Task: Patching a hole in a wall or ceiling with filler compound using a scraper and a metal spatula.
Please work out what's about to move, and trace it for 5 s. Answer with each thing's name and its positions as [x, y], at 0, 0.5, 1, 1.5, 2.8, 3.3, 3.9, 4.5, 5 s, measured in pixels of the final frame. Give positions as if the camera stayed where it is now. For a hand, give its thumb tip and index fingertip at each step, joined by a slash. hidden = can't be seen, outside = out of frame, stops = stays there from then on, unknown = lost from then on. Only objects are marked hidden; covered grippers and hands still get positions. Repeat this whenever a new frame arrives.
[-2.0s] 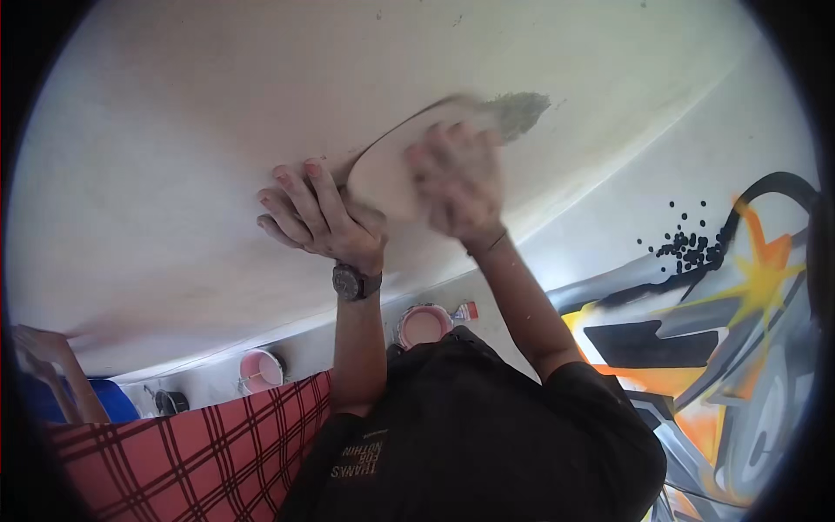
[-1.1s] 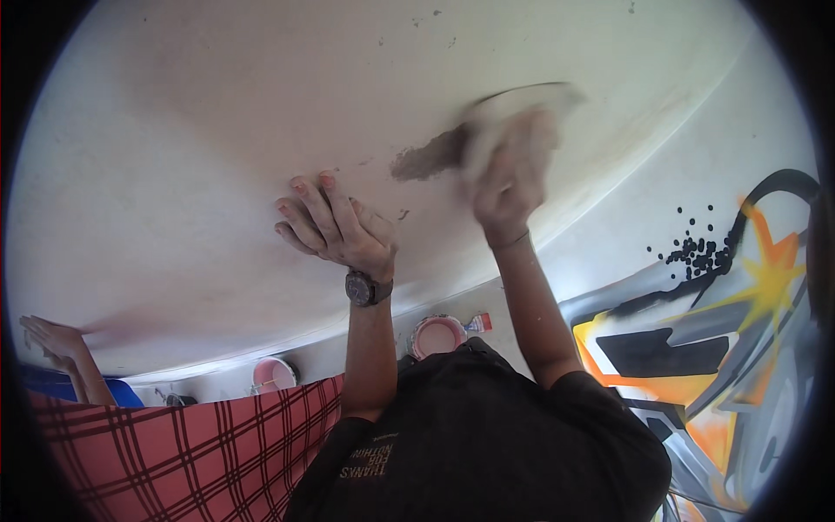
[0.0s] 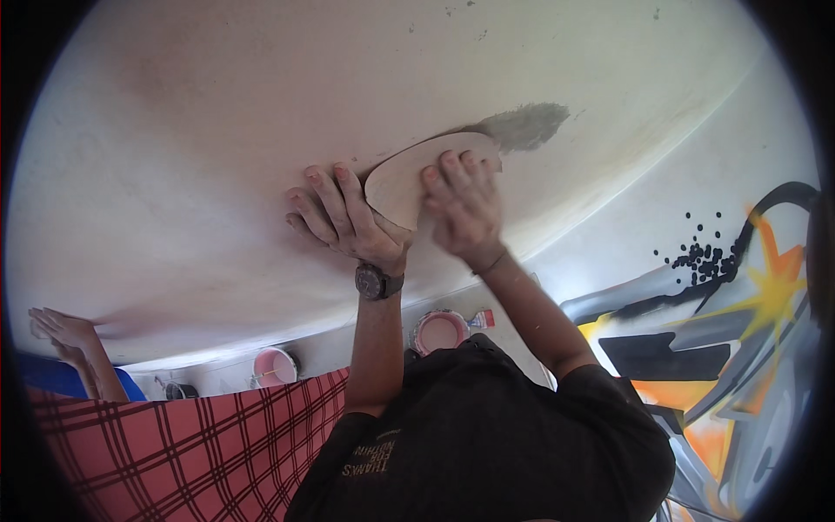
beige sandpaper sheet: [425, 174] [529, 117] [545, 104] [462, 144] [425, 159] [549, 125] [539, 135] [449, 166] [445, 147]
right hand: [452, 184]/[457, 148] [487, 147]/[509, 116] [519, 136]/[530, 105] [468, 171]/[466, 149] [435, 197]/[432, 168] [498, 164]/[505, 134] [500, 175]/[517, 141] [558, 205]/[556, 175] [572, 152]/[591, 114]

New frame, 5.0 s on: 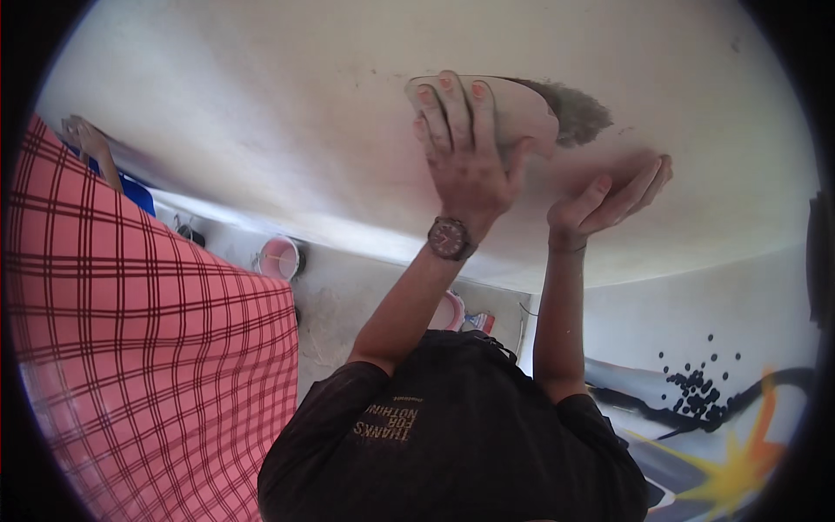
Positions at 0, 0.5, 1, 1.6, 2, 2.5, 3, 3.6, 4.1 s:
beige sandpaper sheet: [487, 114] [484, 115] [472, 116] [470, 134] [462, 143] [498, 130] [491, 139] [483, 130] [482, 143]
left hand: [529, 137]/[477, 83] [550, 146]/[464, 82] [542, 147]/[453, 83] [531, 160]/[438, 98] [521, 168]/[449, 109] [553, 182]/[487, 100] [535, 174]/[479, 105] [520, 160]/[473, 97] [519, 165]/[480, 108]

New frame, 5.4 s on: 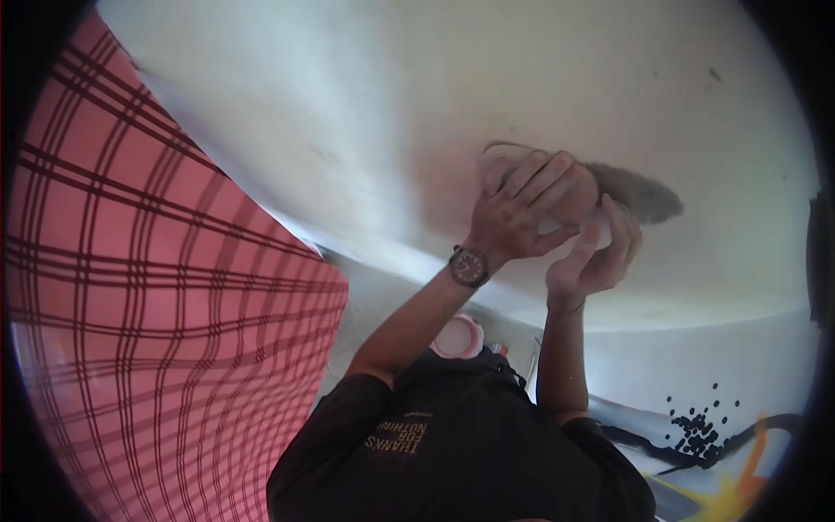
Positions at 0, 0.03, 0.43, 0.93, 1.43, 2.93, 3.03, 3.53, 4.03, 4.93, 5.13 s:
beige sandpaper sheet: [541, 184] [531, 175] [455, 130] [343, 110] [552, 153] [500, 120] [498, 114] [348, 112] [325, 104] [311, 116] [297, 126]
left hand: [572, 213]/[572, 161] [564, 208]/[561, 156] [486, 153]/[468, 101] [407, 115]/[323, 79] [579, 201]/[601, 153] [550, 161]/[562, 113] [543, 158]/[553, 109] [426, 126]/[392, 83] [362, 113]/[319, 73] [324, 127]/[287, 94] [330, 129]/[288, 100]
right hand: [591, 218]/[605, 196] [583, 217]/[598, 189] [502, 166]/[535, 121] [512, 169]/[545, 122] [607, 207]/[657, 180] [590, 205]/[654, 191] [565, 198]/[627, 172] [578, 191]/[623, 153] [507, 176]/[541, 123] [514, 178]/[558, 138] [536, 178]/[582, 143]

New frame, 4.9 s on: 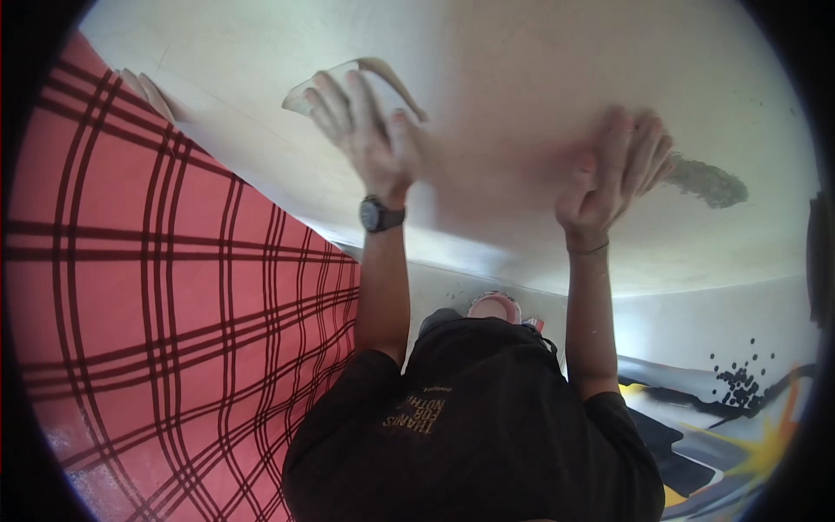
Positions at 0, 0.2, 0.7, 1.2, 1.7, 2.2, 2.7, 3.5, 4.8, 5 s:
beige sandpaper sheet: [355, 102] [337, 115] [360, 112] [392, 104] [447, 112] [661, 175] [684, 184] [691, 188] [696, 187] [682, 181]
left hand: [374, 114]/[319, 78] [381, 115]/[320, 85] [406, 123]/[353, 86] [414, 120]/[367, 77] [523, 148]/[512, 103] [655, 204]/[684, 185] [655, 191]/[684, 174] [580, 163]/[579, 127] [584, 165]/[568, 117] [575, 164]/[564, 117]
right hand: [605, 162]/[647, 122] [624, 162]/[665, 127] [539, 150]/[547, 104] [485, 131]/[476, 87] [659, 192]/[692, 169] [698, 205]/[717, 204] [702, 212]/[713, 209] [641, 175]/[690, 160] [655, 188]/[692, 166] [653, 186]/[680, 159]

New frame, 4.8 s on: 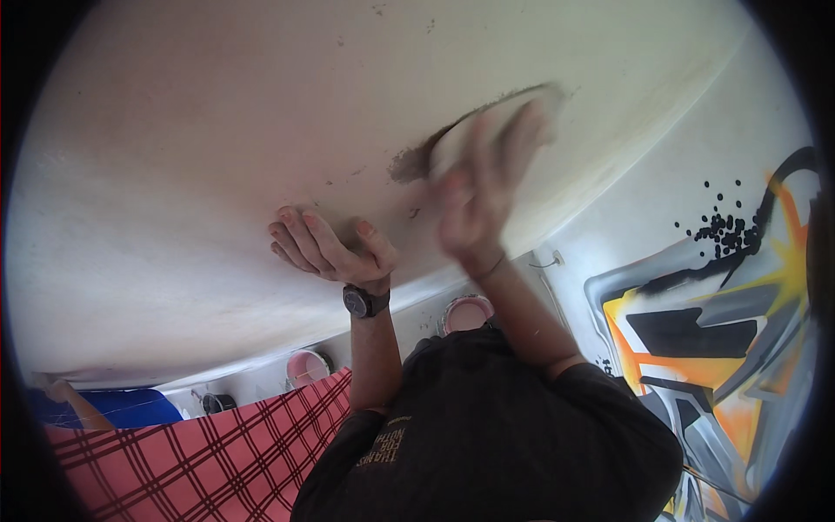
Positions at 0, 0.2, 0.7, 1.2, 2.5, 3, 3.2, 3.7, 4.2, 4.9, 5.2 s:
beige sandpaper sheet: [489, 137] [475, 140] [443, 173] [410, 176] [533, 128] [518, 139] [508, 136] [518, 137] [507, 158] [494, 159] [490, 178]
left hand: [359, 222]/[300, 210] [350, 229]/[298, 212] [327, 236]/[291, 215] [318, 236]/[286, 216] [338, 233]/[305, 214] [336, 235]/[297, 216] [333, 233]/[292, 216] [326, 238]/[277, 223] [325, 242]/[267, 232] [331, 248]/[270, 240] [339, 246]/[275, 239]
right hand: [438, 183]/[469, 118] [445, 175]/[457, 120] [443, 186]/[435, 142] [414, 184]/[411, 134] [421, 218]/[407, 177] [477, 178]/[488, 131] [475, 178]/[487, 130] [492, 177]/[509, 131] [493, 179]/[507, 134] [471, 187]/[478, 143] [465, 197]/[470, 157]

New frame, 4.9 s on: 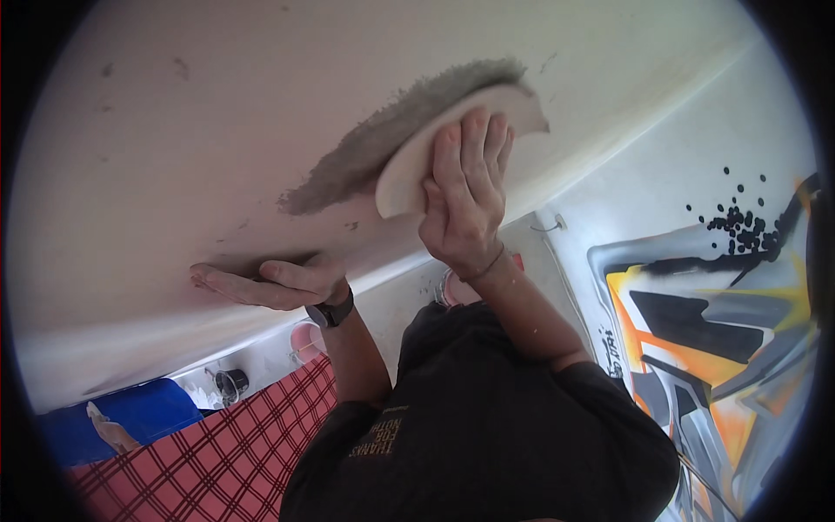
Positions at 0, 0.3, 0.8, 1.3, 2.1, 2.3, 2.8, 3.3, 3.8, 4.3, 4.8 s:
beige sandpaper sheet: [457, 147] [455, 169] [432, 180] [439, 181] [383, 213] [394, 193] [361, 155] [372, 129] [387, 125] [387, 123] [372, 153]
left hand: [270, 271]/[206, 276] [277, 268]/[210, 273] [287, 266]/[224, 263] [488, 250]/[469, 203] [440, 235]/[440, 193] [441, 214]/[446, 159] [424, 161]/[424, 110] [450, 131]/[408, 71] [479, 146]/[435, 73] [467, 145]/[446, 80] [454, 155]/[431, 97]
right hand: [430, 182]/[433, 130] [426, 192]/[426, 146] [415, 209]/[400, 168] [487, 216]/[474, 226] [502, 179]/[478, 173] [526, 161]/[502, 157] [472, 58]/outside [463, 46]/outside [486, 41]/outside [495, 33]/outside [510, 31]/outside

